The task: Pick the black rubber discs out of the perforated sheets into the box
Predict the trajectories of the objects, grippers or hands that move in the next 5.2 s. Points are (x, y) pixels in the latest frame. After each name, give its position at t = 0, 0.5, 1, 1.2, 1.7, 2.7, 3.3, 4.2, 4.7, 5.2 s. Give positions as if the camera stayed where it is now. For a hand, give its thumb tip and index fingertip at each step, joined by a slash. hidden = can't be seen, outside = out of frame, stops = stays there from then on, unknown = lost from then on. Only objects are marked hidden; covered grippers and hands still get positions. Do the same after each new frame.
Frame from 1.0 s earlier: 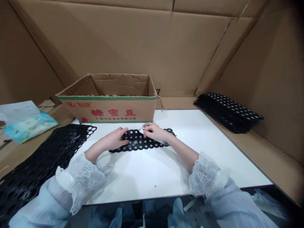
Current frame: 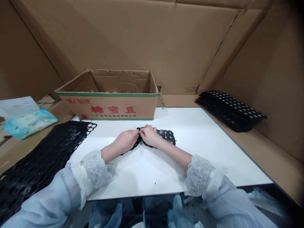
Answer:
left hand: (138, 136)/(137, 138) (132, 133)/(128, 133) (133, 136)/(128, 139) (134, 135)/(129, 138) (133, 136)/(128, 138) (133, 133)/(127, 136) (132, 141)/(127, 141) (136, 137)/(133, 131) (132, 141)/(133, 138) (134, 141)/(131, 142)
right hand: (140, 131)/(141, 136) (142, 134)/(146, 141) (139, 135)/(142, 140) (139, 135)/(141, 139) (139, 135)/(141, 140) (140, 134)/(143, 139) (137, 139)/(143, 144) (145, 135)/(147, 138) (144, 137)/(149, 144) (141, 140)/(148, 145)

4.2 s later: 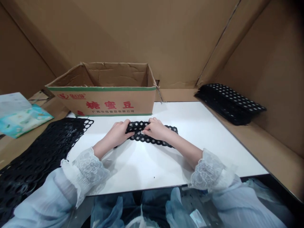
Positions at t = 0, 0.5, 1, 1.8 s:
left hand: (134, 132)/(132, 126) (130, 137)/(131, 133) (132, 136)/(129, 137) (130, 134)/(129, 134)
right hand: (143, 131)/(146, 134) (143, 132)/(148, 139) (140, 136)/(147, 140) (142, 132)/(148, 138)

